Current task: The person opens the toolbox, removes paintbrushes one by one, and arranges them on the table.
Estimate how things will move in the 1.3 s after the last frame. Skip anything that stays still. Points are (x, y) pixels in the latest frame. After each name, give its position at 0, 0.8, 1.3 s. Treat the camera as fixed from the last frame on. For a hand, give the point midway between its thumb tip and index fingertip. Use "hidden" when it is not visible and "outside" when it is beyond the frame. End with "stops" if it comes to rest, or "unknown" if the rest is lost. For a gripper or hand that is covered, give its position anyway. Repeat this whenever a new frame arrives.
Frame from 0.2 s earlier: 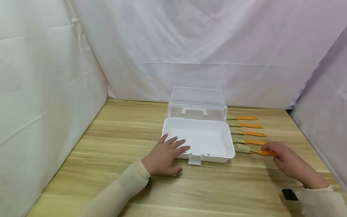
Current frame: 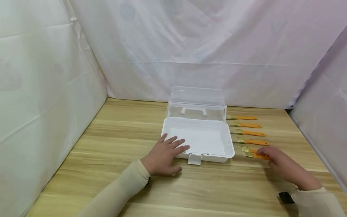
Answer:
orange-handled paintbrush: (255, 156) (249, 162) (249, 162)
right hand: (266, 158) (261, 162) (260, 165)

